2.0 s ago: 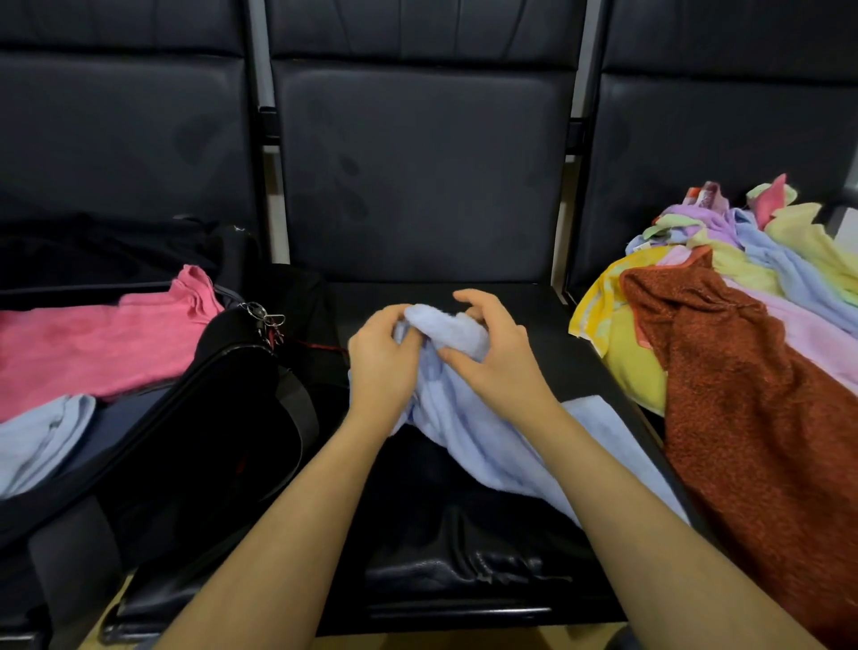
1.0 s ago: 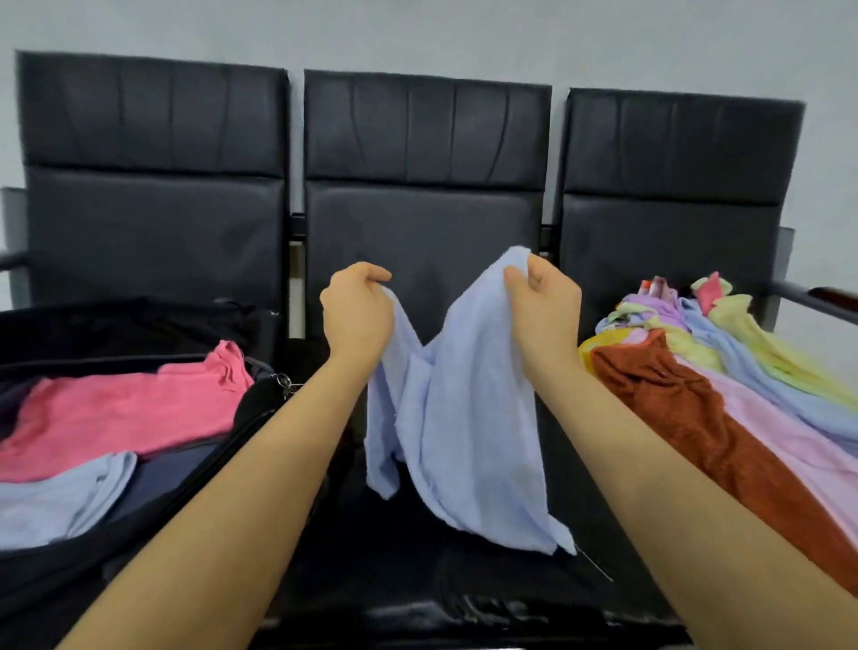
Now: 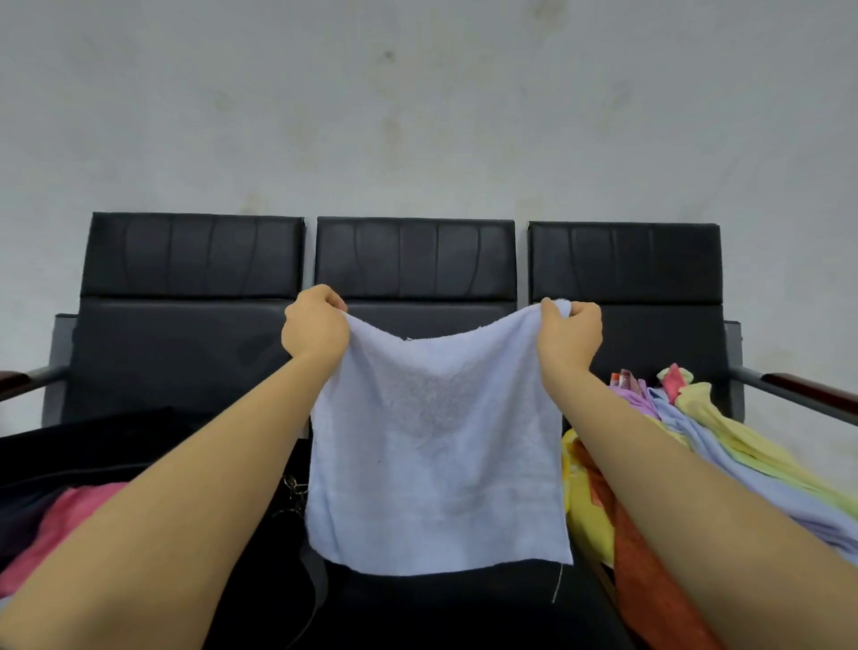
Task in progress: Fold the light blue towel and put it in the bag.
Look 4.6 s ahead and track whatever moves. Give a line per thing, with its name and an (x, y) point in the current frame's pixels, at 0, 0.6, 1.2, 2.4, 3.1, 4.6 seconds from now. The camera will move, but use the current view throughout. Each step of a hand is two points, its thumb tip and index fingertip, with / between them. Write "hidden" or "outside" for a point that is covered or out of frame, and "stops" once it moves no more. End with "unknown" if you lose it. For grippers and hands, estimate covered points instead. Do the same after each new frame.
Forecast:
light blue towel: (440, 449) (461, 416) (450, 445) (446, 481) (450, 464) (446, 521)
left hand: (311, 319)/(337, 306) (316, 286)/(337, 270) (306, 308)/(307, 277) (350, 381)/(362, 376) (342, 451)/(353, 448) (372, 501)/(359, 473)
right hand: (553, 302)/(557, 314) (588, 308)/(598, 273) (584, 316)/(585, 286) (560, 363)/(542, 369) (558, 430)/(548, 430) (481, 488)/(478, 461)

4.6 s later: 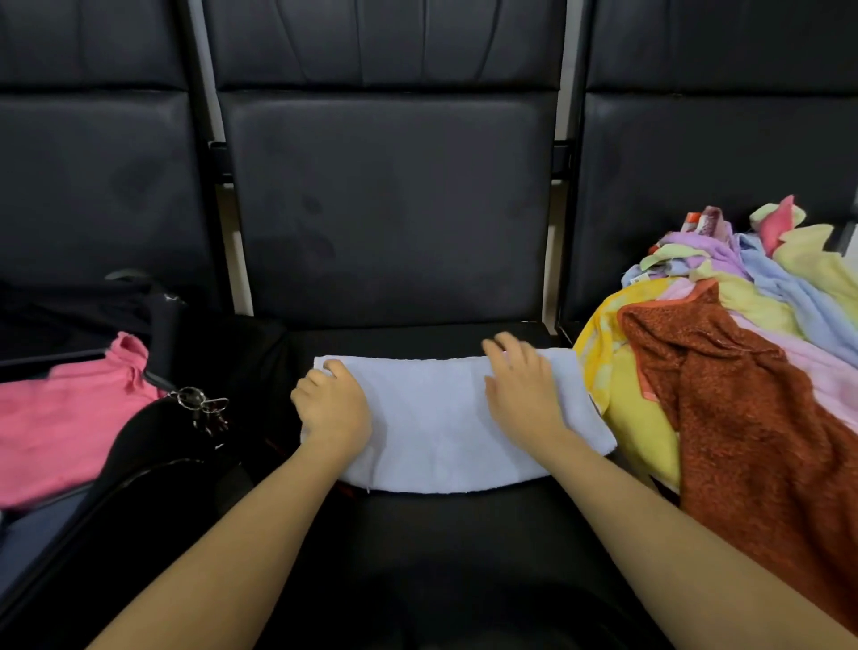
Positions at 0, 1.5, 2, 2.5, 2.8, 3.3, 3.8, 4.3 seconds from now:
light blue towel: (442, 422) (479, 538) (459, 506) (447, 496) (436, 508) (318, 472) outside outside
left hand: (341, 399)/(320, 363) (487, 445)/(488, 402) (435, 478)/(419, 434) (406, 475)/(378, 431) (386, 494)/(384, 443) (302, 440)/(271, 409) outside (24, 526)/(9, 496)
right hand: (491, 380)/(488, 344) (524, 437)/(521, 469) (469, 434)/(471, 395) (489, 452)/(525, 444) (470, 464)/(501, 463) (390, 378)/(421, 372) outside/(29, 315) (134, 499)/(143, 431)

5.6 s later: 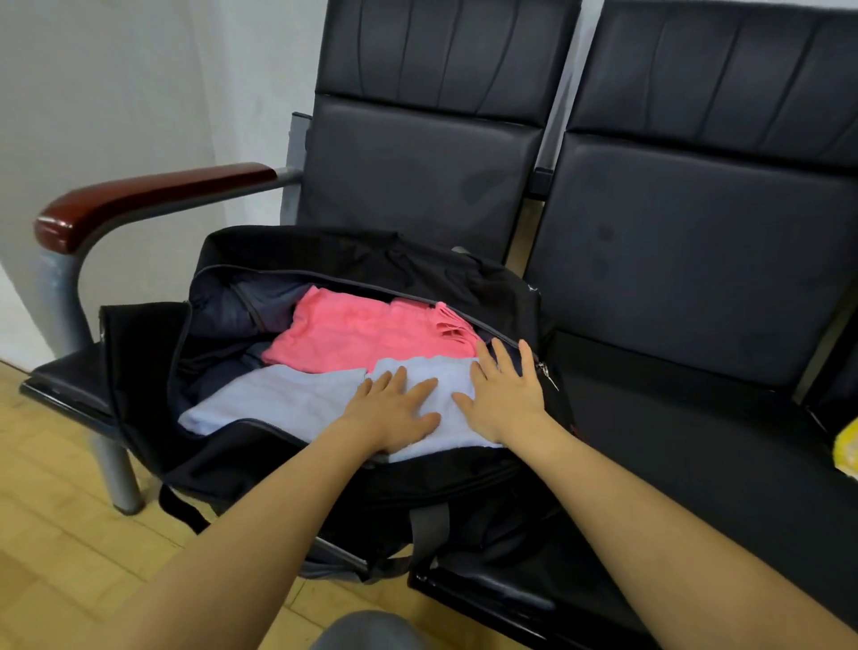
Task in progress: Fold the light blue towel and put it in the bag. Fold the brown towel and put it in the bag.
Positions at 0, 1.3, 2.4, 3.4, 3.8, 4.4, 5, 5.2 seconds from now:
light blue towel: (444, 402) hidden (433, 386) stops
left hand: (433, 411)/(430, 374) outside (853, 400)/outside (657, 480)/(638, 405) (662, 460)/(612, 435) (641, 441)/(637, 422) (706, 427)/(700, 399) (686, 407)/(688, 388)
right hand: (455, 384)/(474, 350) outside outside (678, 498)/(696, 460) (705, 473)/(725, 468) (778, 421)/(763, 428) (752, 428)/(761, 418) (793, 446)/(790, 437)

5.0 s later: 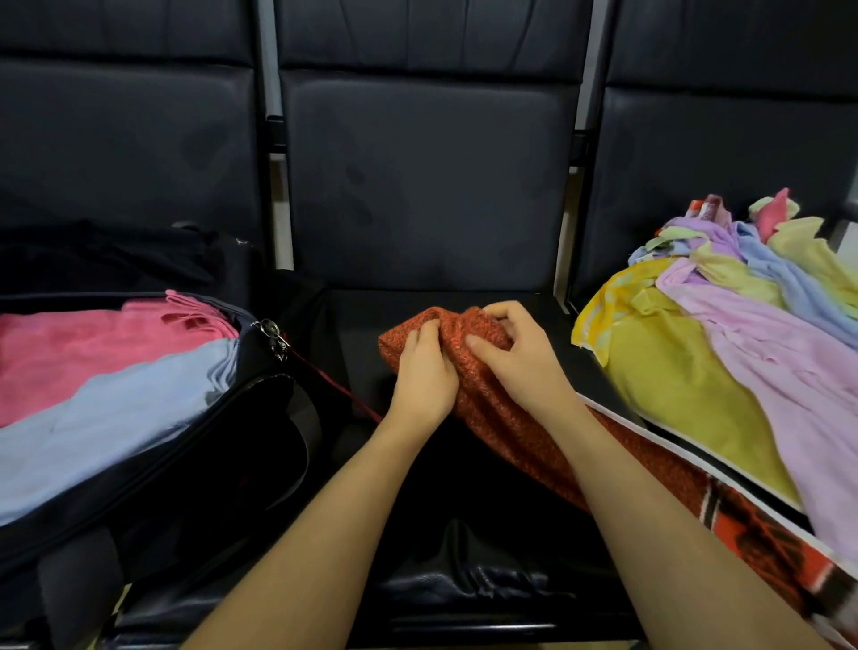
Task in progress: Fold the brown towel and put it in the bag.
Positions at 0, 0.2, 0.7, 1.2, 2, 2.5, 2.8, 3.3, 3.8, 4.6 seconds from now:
brown towel with leaf-patterned border: (617, 449) (562, 450) (606, 468) (544, 476) (534, 413) (554, 461) (549, 434) (544, 443) (538, 446) (483, 302)
left hand: (442, 346)/(440, 320) (415, 333)/(422, 313) (439, 395)/(455, 352) (407, 372)/(412, 341) (495, 289)/(518, 256) (439, 403)/(460, 360) (467, 363)/(479, 344) (473, 357)/(483, 351) (471, 465)/(471, 460) (369, 152)/(384, 147)
right hand: (466, 334)/(471, 323) (505, 339)/(498, 333) (467, 397)/(456, 405) (476, 371)/(480, 389) (562, 291)/(547, 287) (469, 450)/(495, 401) (516, 339)/(523, 364) (539, 363)/(543, 377) (522, 365)/(527, 378) (610, 177)/(621, 142)

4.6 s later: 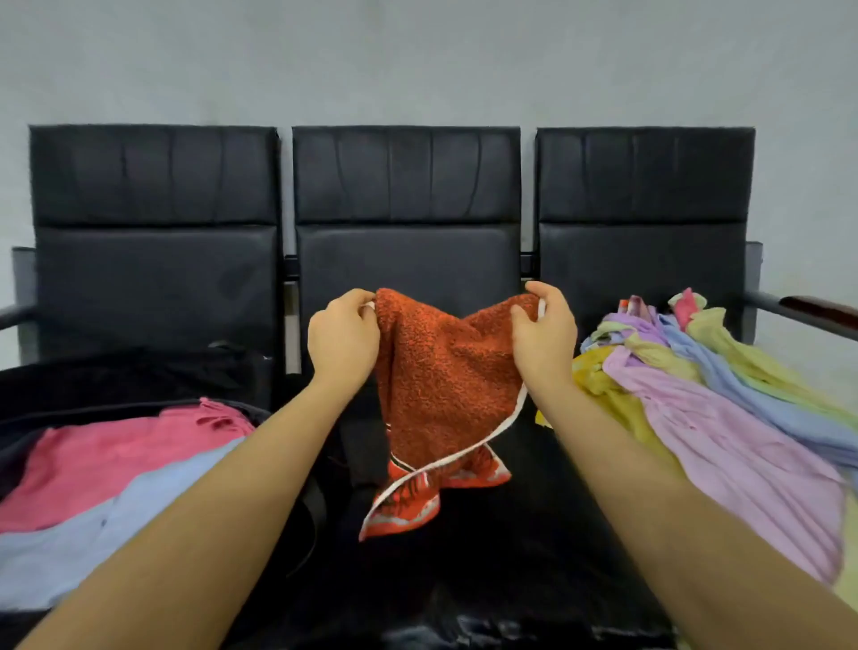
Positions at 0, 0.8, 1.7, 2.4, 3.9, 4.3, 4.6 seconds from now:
brown towel with leaf-patterned border: (445, 395) (438, 392) (444, 362) (444, 335) (437, 380) (452, 393) (452, 411)
left hand: (362, 300)/(372, 294) (317, 271)/(336, 232) (307, 252)/(323, 244) (291, 193)/(306, 195) (291, 278)/(309, 280) (311, 308)/(300, 287) (342, 315)/(355, 307)
right hand: (521, 307)/(527, 284) (577, 235)/(580, 235) (566, 218)/(568, 215) (597, 206)/(591, 193) (579, 265)/(569, 265) (586, 277)/(580, 272) (577, 311)/(555, 314)

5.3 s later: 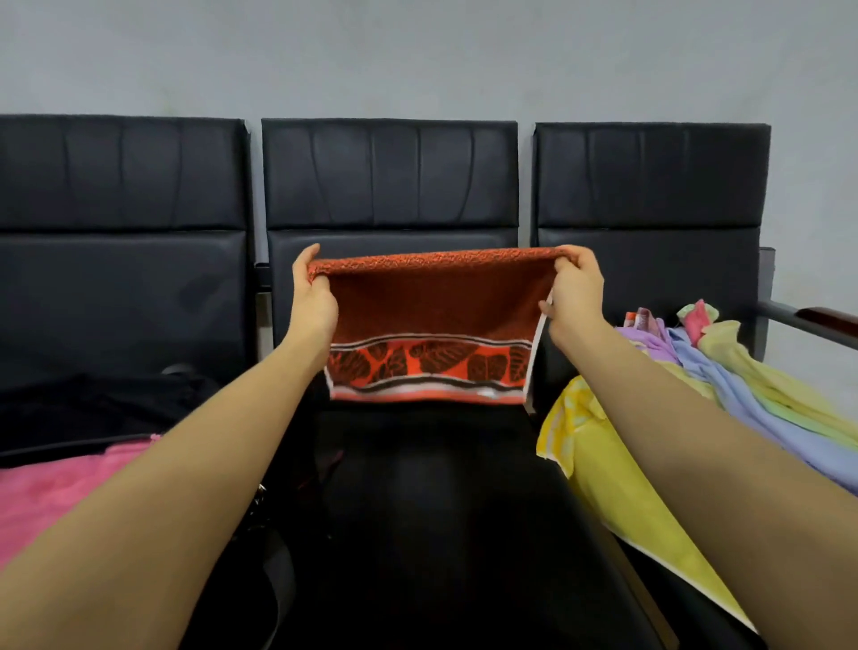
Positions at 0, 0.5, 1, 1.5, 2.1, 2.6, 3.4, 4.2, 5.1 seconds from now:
brown towel with leaf-patterned border: (432, 322) (452, 453) (453, 517) (453, 488) (447, 502) (463, 545) (414, 562) (441, 544) (470, 551)
left hand: (315, 282)/(317, 247) (312, 426)/(336, 424) (344, 477)/(342, 480) (351, 432)/(343, 419) (397, 495)/(386, 464) (363, 547)/(365, 513) (381, 493)/(385, 459) (435, 600)/(408, 524) (461, 555)/(444, 570)
right hand: (560, 268)/(548, 254) (595, 392)/(576, 397) (548, 452)/(549, 467) (548, 402)/(550, 406) (465, 480)/(458, 451) (487, 520)/(482, 492) (417, 517)/(417, 503) (443, 563)/(486, 545) (508, 511)/(543, 502)

